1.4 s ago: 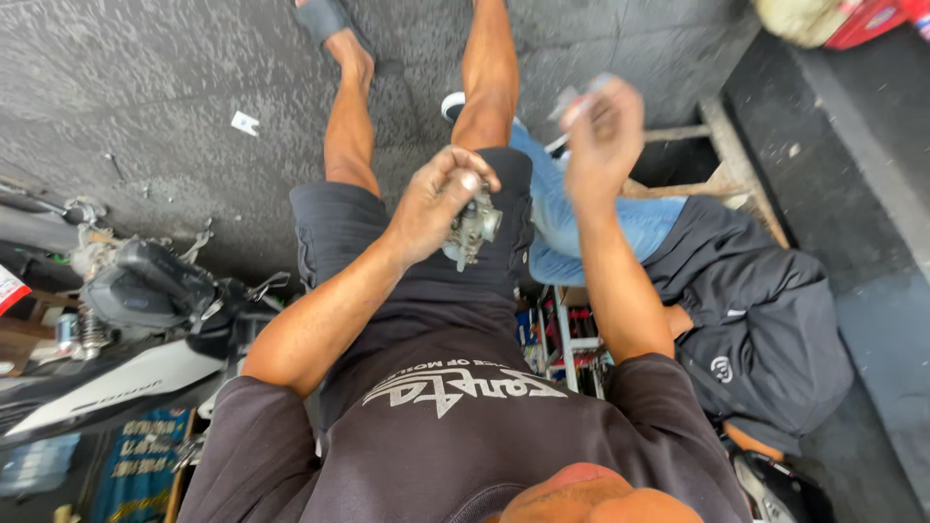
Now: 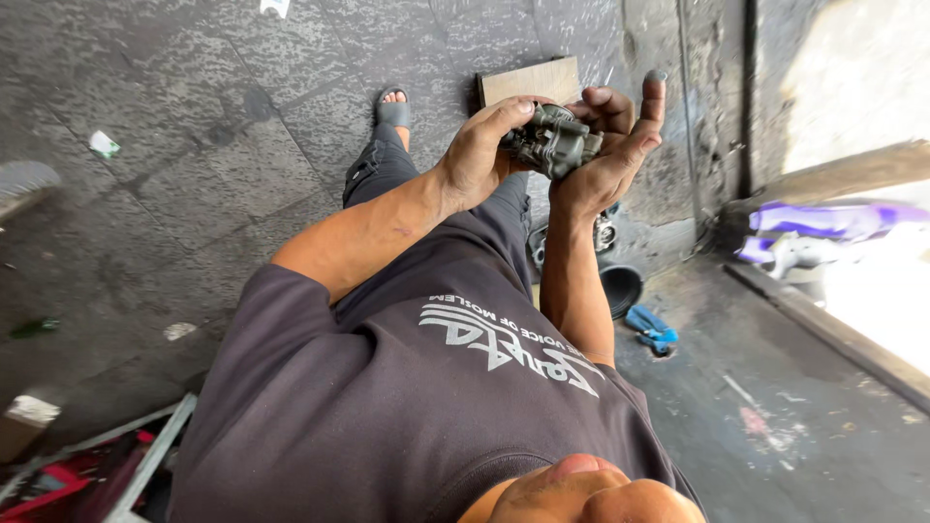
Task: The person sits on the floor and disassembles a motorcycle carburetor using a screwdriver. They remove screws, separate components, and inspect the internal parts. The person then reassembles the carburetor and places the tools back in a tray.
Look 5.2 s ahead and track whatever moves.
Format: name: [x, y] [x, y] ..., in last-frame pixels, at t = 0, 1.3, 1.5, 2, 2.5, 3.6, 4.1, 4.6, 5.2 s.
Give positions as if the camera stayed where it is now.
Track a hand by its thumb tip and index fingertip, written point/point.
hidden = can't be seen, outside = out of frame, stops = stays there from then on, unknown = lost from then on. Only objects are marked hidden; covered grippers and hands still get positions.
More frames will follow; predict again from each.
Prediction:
grey metal carburetor: [554, 141] [488, 17] outside outside [442, 14] [455, 35] [484, 79] [515, 99] [504, 89]
small throttle slide with needle: [654, 80] hidden hidden hidden hidden hidden hidden hidden [620, 137]
left hand: [525, 101]/[557, 107] outside outside outside outside outside [442, 33]/[495, 43] [483, 71]/[538, 38] [469, 60]/[525, 27]
right hand: [659, 140]/[653, 74] [533, 18]/outside outside [431, 16]/outside [448, 82]/outside [461, 93]/[509, 37] [502, 107]/[554, 62] [554, 105]/[622, 52] [636, 109]/[682, 92]

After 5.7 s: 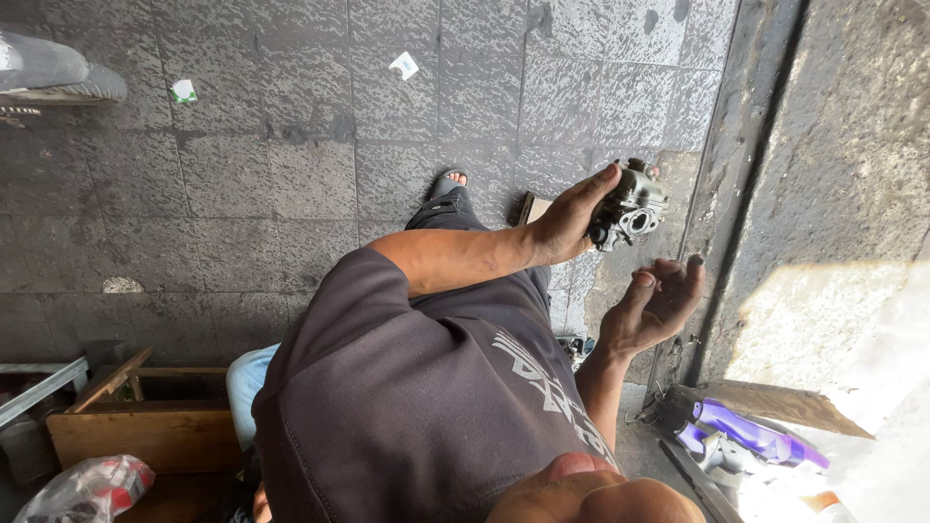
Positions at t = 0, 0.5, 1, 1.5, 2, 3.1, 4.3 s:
grey metal carburetor: [628, 206] [616, 210] [607, 226] [605, 229] [607, 222] [616, 237] [610, 242]
small throttle slide with needle: [661, 282] [641, 270] [643, 250] hidden hidden hidden hidden
left hand: [612, 168]/[651, 176] [593, 170]/[644, 180] [589, 181]/[633, 195] [590, 186]/[629, 202] [592, 189]/[624, 187] [599, 217]/[629, 203] [601, 206]/[633, 216]
right hand: [651, 276]/[696, 260] [623, 278]/[658, 254] [616, 270]/[628, 248] [610, 272]/[623, 250] [603, 271]/[620, 245] [622, 278]/[642, 249] [621, 287]/[638, 256]

